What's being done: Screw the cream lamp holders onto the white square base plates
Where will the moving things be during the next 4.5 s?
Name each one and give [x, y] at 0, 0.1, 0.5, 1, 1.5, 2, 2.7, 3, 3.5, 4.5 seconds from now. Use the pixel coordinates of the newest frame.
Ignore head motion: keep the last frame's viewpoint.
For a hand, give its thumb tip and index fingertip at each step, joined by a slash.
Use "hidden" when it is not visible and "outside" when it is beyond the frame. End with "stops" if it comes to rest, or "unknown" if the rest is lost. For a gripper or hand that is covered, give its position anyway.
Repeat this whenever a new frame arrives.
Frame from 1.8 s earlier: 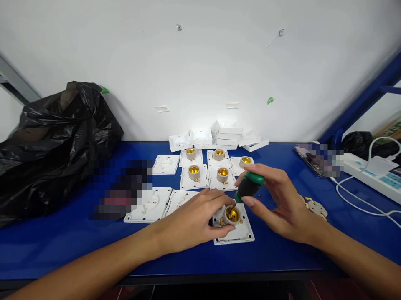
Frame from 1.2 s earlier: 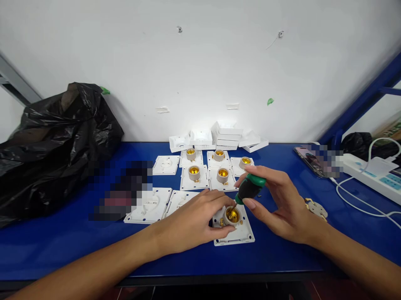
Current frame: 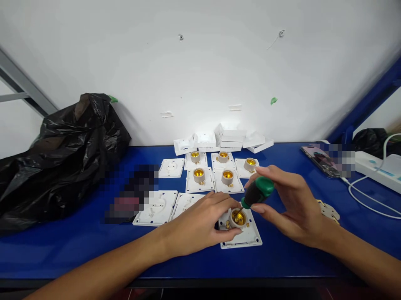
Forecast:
right hand: [254, 210]/[258, 174] [254, 210]/[260, 178] [254, 209]/[253, 174] [254, 207]/[250, 174] [254, 210]/[253, 179] [254, 204]/[249, 169] [254, 206]/[250, 174] [253, 205]/[255, 174] [254, 208]/[253, 175] [251, 209]/[251, 176]

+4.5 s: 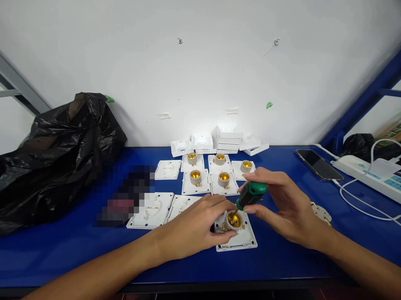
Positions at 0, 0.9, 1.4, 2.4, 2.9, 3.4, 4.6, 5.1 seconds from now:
green and black screwdriver: [249, 194] [244, 196] [246, 199] [252, 171] [275, 160] [273, 163] [277, 159] [277, 158]
small dark screw: hidden [264, 199] [264, 199] [260, 199] [239, 203] [233, 205] [227, 198] [226, 198]
left hand: [237, 236]/[235, 221] [236, 234]/[237, 219] [237, 234]/[238, 218] [236, 238]/[236, 221] [241, 225]/[238, 203] [236, 212]/[236, 214] [229, 199]/[228, 202] [227, 201]/[226, 202]
right hand: [247, 211]/[246, 178] [244, 211]/[244, 178] [248, 211]/[254, 178] [249, 177]/[241, 159] [268, 163]/[283, 135] [269, 167]/[284, 138] [271, 159]/[289, 139] [272, 157]/[291, 139]

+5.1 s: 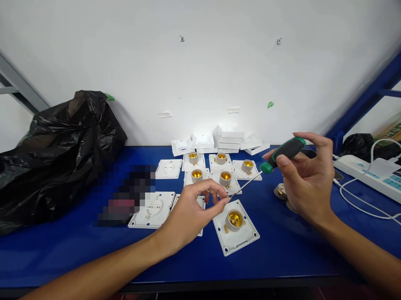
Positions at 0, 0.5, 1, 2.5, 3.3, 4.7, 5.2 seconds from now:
green and black screwdriver: [281, 157] [278, 159] [276, 160] [273, 163] [272, 164] [262, 180] [264, 179]
small dark screw: [229, 197] [228, 199] [227, 197] [226, 198] [226, 199] [238, 215] [239, 215]
left hand: [230, 200]/[228, 201] [229, 202]/[228, 205] [226, 202]/[226, 202] [229, 202]/[228, 201] [228, 202]/[227, 202] [238, 236]/[237, 216] [237, 236]/[235, 219]

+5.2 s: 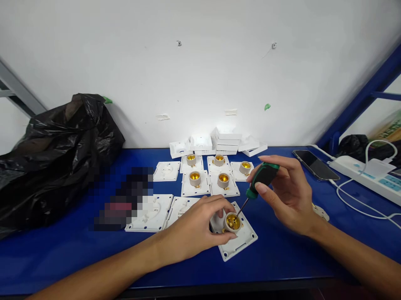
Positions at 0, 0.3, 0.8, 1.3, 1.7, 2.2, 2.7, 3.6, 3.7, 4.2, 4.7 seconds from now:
green and black screwdriver: [260, 181] [260, 181] [259, 182] [261, 182] [261, 182] [259, 185] [260, 185] [258, 188] [258, 188] [259, 190] [257, 192]
left hand: [235, 238]/[233, 221] [237, 240]/[231, 221] [238, 242]/[230, 222] [234, 244]/[238, 223] [240, 246]/[230, 224] [242, 252]/[228, 223] [241, 247]/[230, 227] stops
right hand: [256, 186]/[262, 161] [256, 186]/[261, 161] [255, 188]/[260, 164] [256, 186]/[261, 162] [257, 188]/[261, 162] [255, 191]/[260, 166] [255, 190]/[261, 165] [252, 195]/[256, 168] [252, 195]/[257, 168] [254, 198]/[258, 170] [253, 200]/[257, 173]

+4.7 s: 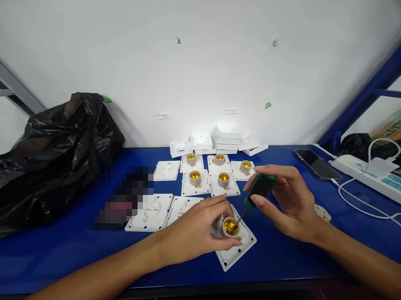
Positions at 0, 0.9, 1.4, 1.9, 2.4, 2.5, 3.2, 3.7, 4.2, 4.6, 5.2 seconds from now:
green and black screwdriver: [258, 192] [256, 192] [256, 192] [256, 193] [257, 194] [257, 195] [253, 196] [250, 195] [251, 195] [251, 196] [255, 198]
left hand: [243, 248]/[231, 227] [243, 246]/[231, 228] [242, 247]/[232, 228] [242, 249]/[232, 228] [241, 249]/[233, 227] [241, 249]/[233, 227] [241, 249]/[239, 221] [242, 250]/[238, 222] [242, 250]/[234, 223] stops
right hand: [253, 200]/[258, 172] [250, 200]/[255, 173] [250, 201]/[254, 174] [251, 201]/[254, 174] [252, 204]/[256, 176] [252, 206]/[257, 176] [248, 212]/[252, 176] [247, 214]/[252, 171] [246, 215]/[250, 172] [246, 216]/[250, 176] [245, 217]/[253, 180]

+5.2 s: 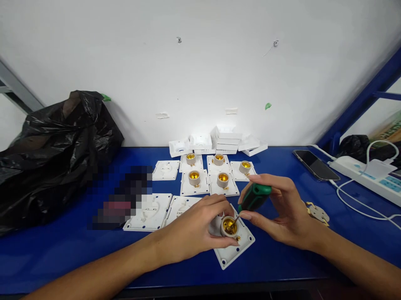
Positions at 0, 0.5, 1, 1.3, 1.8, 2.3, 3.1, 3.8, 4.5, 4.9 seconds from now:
left hand: [240, 249]/[230, 226] [239, 247]/[232, 224] [240, 248]/[235, 224] [239, 248]/[237, 222] [240, 248]/[235, 224] [239, 248]/[235, 226] [240, 248]/[232, 226] [239, 247]/[238, 222] stops

